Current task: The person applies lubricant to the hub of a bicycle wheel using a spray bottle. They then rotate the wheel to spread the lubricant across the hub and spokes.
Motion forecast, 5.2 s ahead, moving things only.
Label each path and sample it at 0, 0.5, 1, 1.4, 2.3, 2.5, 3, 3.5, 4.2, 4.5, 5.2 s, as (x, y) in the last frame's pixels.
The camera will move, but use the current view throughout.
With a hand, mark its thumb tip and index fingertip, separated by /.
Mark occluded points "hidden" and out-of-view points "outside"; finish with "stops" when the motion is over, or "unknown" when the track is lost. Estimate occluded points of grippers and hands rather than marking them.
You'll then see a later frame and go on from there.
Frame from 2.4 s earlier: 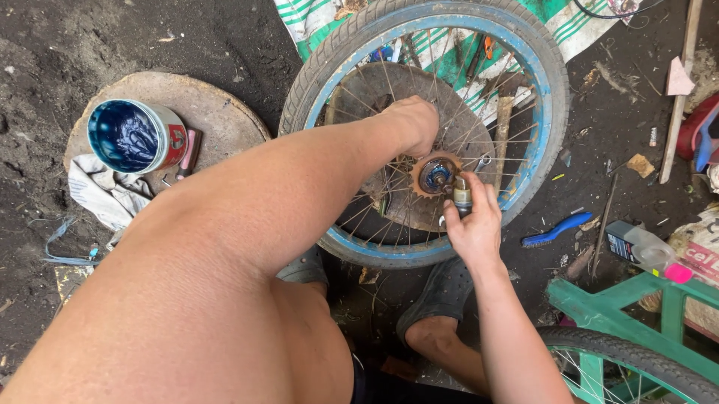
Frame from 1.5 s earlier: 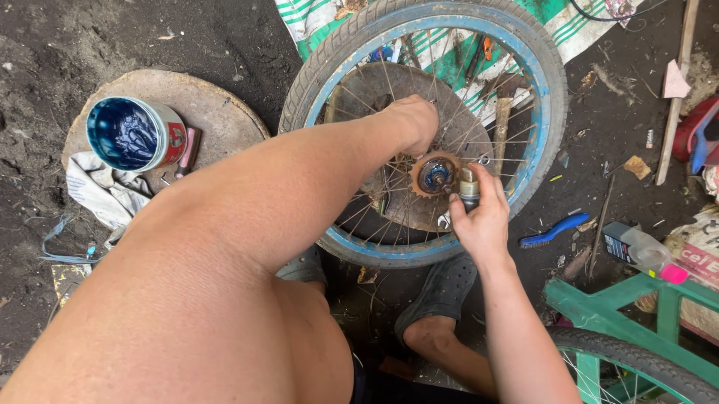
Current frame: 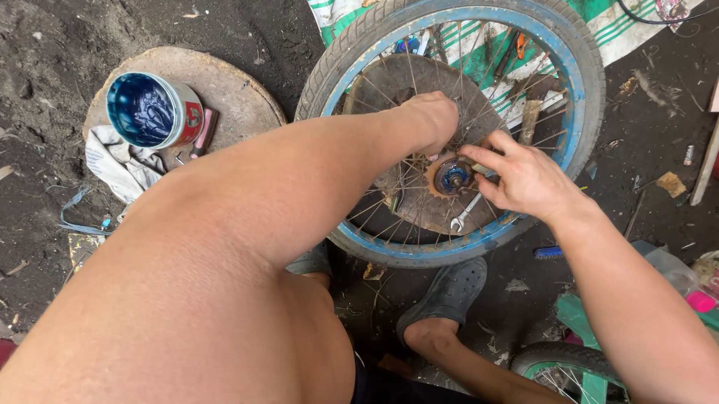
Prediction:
small spray bottle with gold pump top: (485, 168) (487, 170) (432, 234) (411, 226) (435, 166) (428, 167) (425, 162) (426, 162) (427, 162) (429, 163) (423, 163)
left hand: (433, 152)/(434, 134) (435, 149)/(434, 136) (431, 148)/(428, 135) (448, 202)/(418, 193) (433, 181)/(460, 151) (421, 185)/(460, 152) (418, 176)/(457, 150) (419, 176)/(456, 151) (419, 177)/(450, 154) (422, 179)/(458, 154) (415, 178)/(447, 155)
right hand: (482, 180)/(461, 152) (481, 179)/(468, 151) (403, 239)/(461, 203) (378, 231)/(425, 211) (397, 227)/(412, 213) (395, 228)/(402, 217) stops

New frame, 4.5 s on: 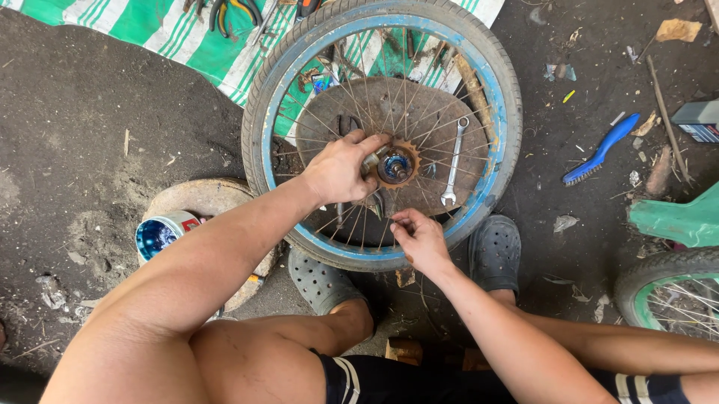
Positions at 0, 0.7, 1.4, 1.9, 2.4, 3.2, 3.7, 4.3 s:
small spray bottle with gold pump top: (370, 164) (366, 167) (374, 149) (366, 170) (366, 169) (412, 99) (495, 118) (597, 144)
left hand: (371, 180)/(389, 142) (366, 182)/(383, 149) (375, 173)/(385, 119) (366, 185)/(384, 149) (365, 182)/(382, 149) (440, 130)/(419, 61) (347, 160)/(371, 153) (356, 215)/(384, 195)
right hand: (392, 228)/(391, 220) (393, 228)/(392, 220) (426, 202)/(433, 181) (416, 209)/(418, 196) (417, 207)/(417, 198) (432, 178)/(458, 129) (467, 144)/(492, 110) (556, 182)/(594, 122)

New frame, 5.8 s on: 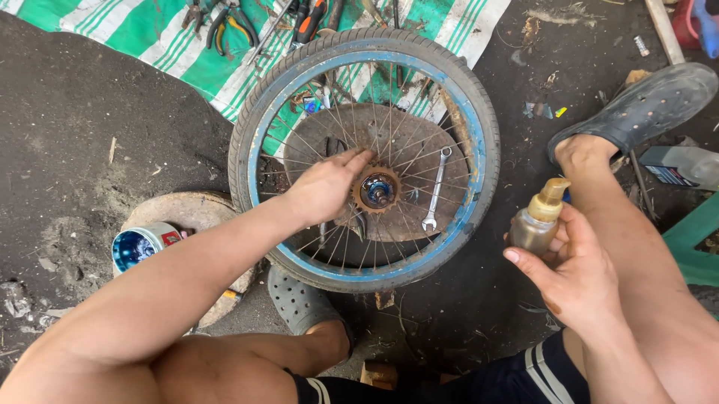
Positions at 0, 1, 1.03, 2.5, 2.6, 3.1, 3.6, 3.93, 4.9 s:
small spray bottle with gold pump top: (537, 222) (534, 226) (535, 227) (525, 223) (525, 222) (524, 223) (415, 258) (403, 224) (389, 267)
left hand: (332, 207)/(370, 156) (367, 264)/(384, 266) (359, 252)/(381, 249) (330, 217)/(363, 170) (328, 229)/(353, 197) (329, 217)/(335, 207) (346, 202)/(366, 160) (344, 211)/(353, 189) (343, 192)/(376, 146)
right hand: (510, 254)/(534, 210) (508, 253)/(528, 212) (509, 253)/(528, 212) (502, 250)/(516, 215) (501, 250)/(516, 214) (501, 251)/(516, 214) (426, 272)/(412, 221) (418, 238)/(396, 186) (407, 281)/(387, 232)

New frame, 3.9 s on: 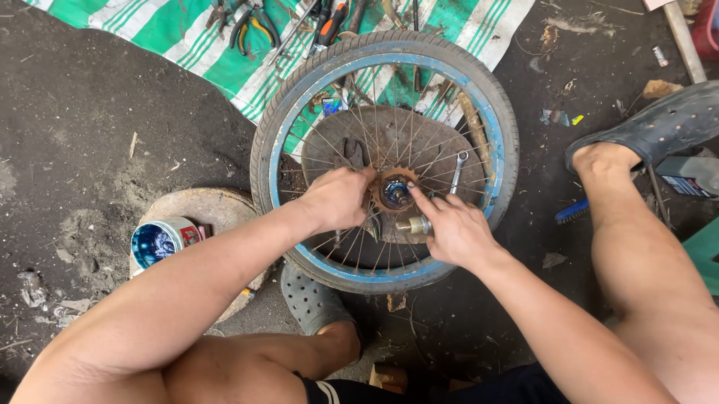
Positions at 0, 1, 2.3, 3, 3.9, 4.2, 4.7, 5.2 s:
small spray bottle with gold pump top: (418, 226) (403, 268) (472, 262) (473, 252) stops
left hand: (361, 210)/(370, 189) (363, 191)/(396, 146) (359, 233)/(373, 208) (364, 238)/(379, 219) (374, 202)/(382, 174) (364, 211)/(377, 172) (367, 207)/(387, 158) (360, 211)/(386, 163)
right hand: (432, 240)/(413, 188) (421, 282)/(402, 233) (454, 287)/(464, 234) (469, 280)/(470, 231) stops

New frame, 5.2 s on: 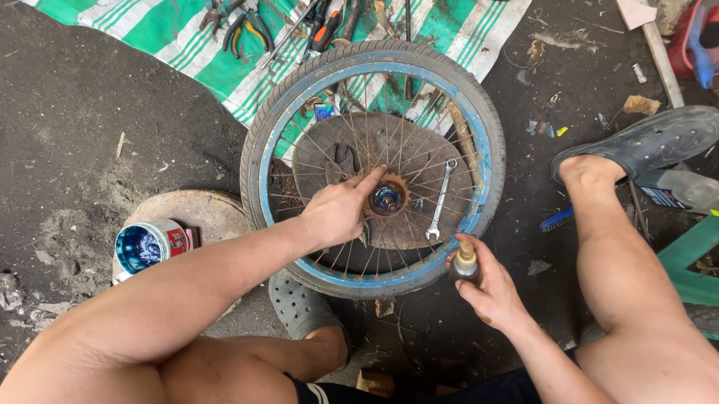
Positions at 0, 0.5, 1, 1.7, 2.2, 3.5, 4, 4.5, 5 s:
small spray bottle with gold pump top: (465, 261) (465, 261) (464, 260) (466, 261) (464, 261) (415, 197) stops
left hand: (349, 216)/(376, 169) (354, 212)/(371, 171) (353, 213)/(362, 185) (353, 217)/(368, 180) (358, 216)/(364, 187) (356, 207)/(380, 164) (357, 216)/(370, 180) (355, 199)/(363, 179) (354, 196)/(363, 176)
right hand: (461, 287)/(458, 238) (462, 286)/(459, 236) (461, 286)/(458, 238) (462, 286)/(458, 238) (461, 286)/(458, 238) (410, 208)/(402, 172) stops

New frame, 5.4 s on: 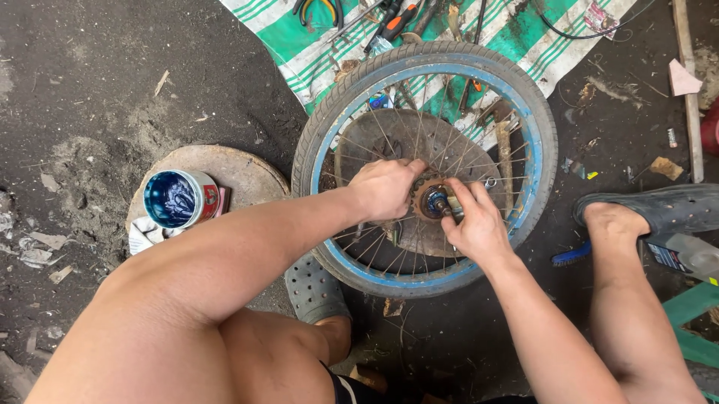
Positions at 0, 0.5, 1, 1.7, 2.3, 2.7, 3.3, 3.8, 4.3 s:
small spray bottle with gold pump top: (454, 205) (470, 223) (460, 219) (459, 217) (459, 218) stops
left hand: (405, 192)/(417, 170) (400, 211)/(420, 180) (400, 204)/(429, 168) (404, 206)/(421, 177) (405, 203)/(430, 165) (403, 208)/(426, 171) (406, 206)/(430, 170) (406, 207)/(438, 162) (409, 207)/(434, 164)
right hand: (449, 216)/(448, 181) (459, 234)/(467, 198) (470, 240)/(444, 196) (470, 236)/(442, 191) (469, 237)/(442, 190) (469, 237)/(441, 192) (468, 236)/(442, 192) (467, 235)/(442, 193) (463, 245)/(451, 196)

